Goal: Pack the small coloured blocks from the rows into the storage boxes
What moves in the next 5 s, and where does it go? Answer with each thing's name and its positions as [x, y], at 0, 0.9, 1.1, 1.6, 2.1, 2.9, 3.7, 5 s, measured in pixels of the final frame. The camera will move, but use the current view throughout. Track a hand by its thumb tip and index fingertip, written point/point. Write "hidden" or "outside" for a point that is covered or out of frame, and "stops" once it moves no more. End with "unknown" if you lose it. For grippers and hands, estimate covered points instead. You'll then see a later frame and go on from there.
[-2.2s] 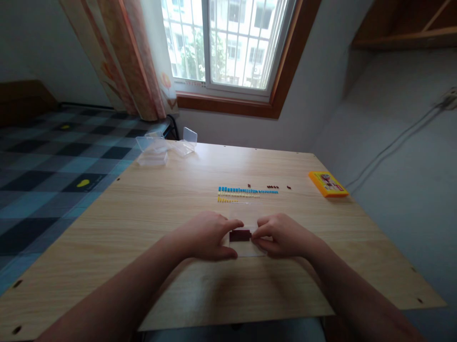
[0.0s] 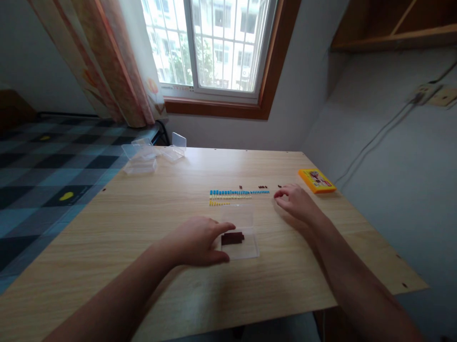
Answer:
small brown block: [276, 197] [245, 254] [244, 255] [248, 250] [247, 251] [244, 243] stops
right hand: [277, 201]/[273, 203] [253, 248]/[248, 254] [251, 251]/[247, 257] [251, 247]/[252, 250] [254, 245]/[251, 253] [252, 243]/[251, 251] [291, 182]/[283, 179] [271, 191]/[266, 186]

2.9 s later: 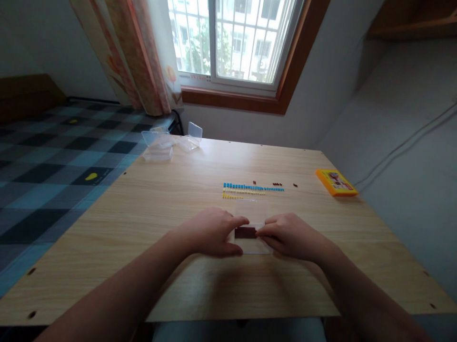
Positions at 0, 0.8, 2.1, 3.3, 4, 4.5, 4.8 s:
small brown block: [281, 184] [281, 184] hidden [259, 241] [259, 248] stops
right hand: [264, 238]/[263, 246] [311, 180]/[302, 176] [285, 187]/[279, 182] [267, 240]/[261, 247] [266, 244]/[265, 252] [264, 244]/[267, 255] [264, 241]/[260, 248]

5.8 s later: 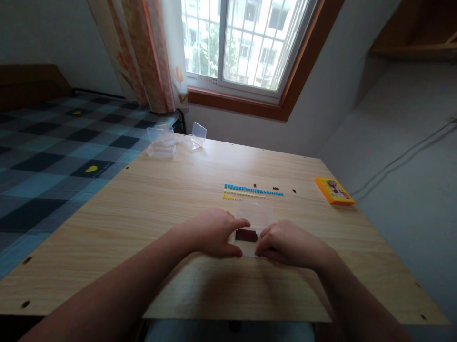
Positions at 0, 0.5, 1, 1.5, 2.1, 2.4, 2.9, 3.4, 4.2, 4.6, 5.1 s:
small brown block: [257, 255] [256, 250] [259, 253] [260, 253] [260, 253] [259, 250] [259, 251] [258, 241] stops
right hand: [267, 252]/[259, 263] [264, 249]/[262, 257] [269, 253]/[263, 261] [272, 249]/[264, 257] [278, 246]/[262, 253] [278, 251]/[260, 257] [277, 251]/[259, 258] [274, 245]/[260, 251] [273, 245]/[260, 251] [272, 244]/[259, 250] [277, 231]/[265, 235]

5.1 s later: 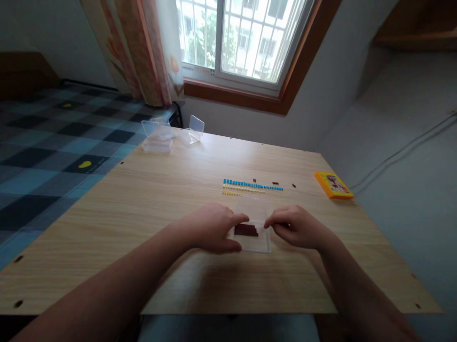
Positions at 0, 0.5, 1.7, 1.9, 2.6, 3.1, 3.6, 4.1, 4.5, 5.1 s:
small brown block: [277, 183] hidden [282, 180] [277, 215] [259, 247] [258, 240] [260, 229] stops
left hand: [238, 251]/[246, 226] [236, 250]/[245, 225] [239, 243]/[233, 234] [240, 248]/[246, 227] [239, 254]/[251, 226] [240, 254]/[249, 229] stops
right hand: [276, 226]/[264, 230] [274, 187]/[270, 186] [283, 182]/[281, 183] [279, 212]/[276, 216] [265, 244]/[263, 250] [266, 244]/[263, 253] [265, 231]/[265, 238] [270, 233]/[261, 238] [265, 232]/[259, 238] [266, 232]/[258, 237]

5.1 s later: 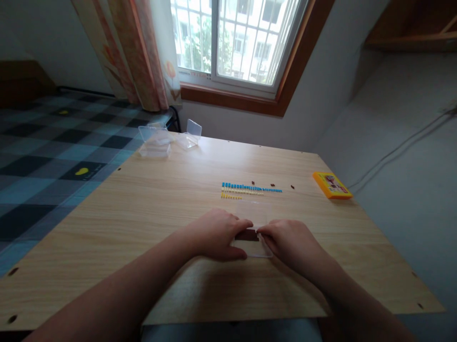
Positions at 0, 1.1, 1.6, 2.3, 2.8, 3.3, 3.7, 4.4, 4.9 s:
left hand: [243, 258]/[249, 232] [243, 258]/[248, 233] [243, 257]/[249, 232] [243, 257]/[248, 232] [243, 256]/[248, 232] [243, 257]/[249, 231] [242, 255]/[248, 227] [228, 207]/[224, 217] [226, 213]/[223, 218]
right hand: [266, 235]/[259, 240] [266, 238]/[261, 244] [267, 238]/[262, 246] [263, 240]/[263, 247] [262, 240]/[262, 246] [265, 224]/[273, 235] [292, 183]/[285, 183] [284, 187]/[278, 181] [277, 182]/[275, 183]

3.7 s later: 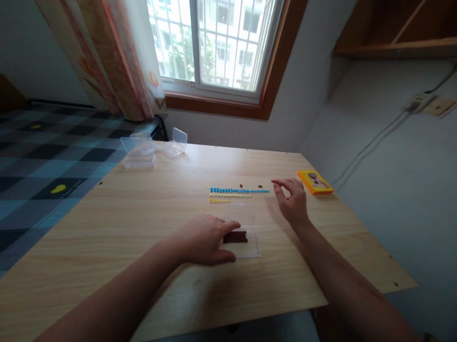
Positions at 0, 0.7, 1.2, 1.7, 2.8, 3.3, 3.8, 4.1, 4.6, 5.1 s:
small brown block: [261, 187] [261, 187] [262, 186] [265, 182] [249, 251] [253, 242] [250, 235] [250, 233] stops
left hand: [233, 259]/[238, 230] [215, 213]/[211, 223] [214, 219]/[211, 225] [218, 222]/[213, 228] [234, 262]/[241, 226] [234, 260]/[240, 232] stops
right hand: [276, 184]/[271, 184] [271, 188]/[266, 183] [265, 184]/[263, 184] [268, 181]/[266, 182] [263, 250]/[250, 256] [264, 241]/[257, 248] [263, 237]/[253, 242] [263, 236]/[252, 240] [262, 235]/[249, 238] [260, 237]/[248, 238]

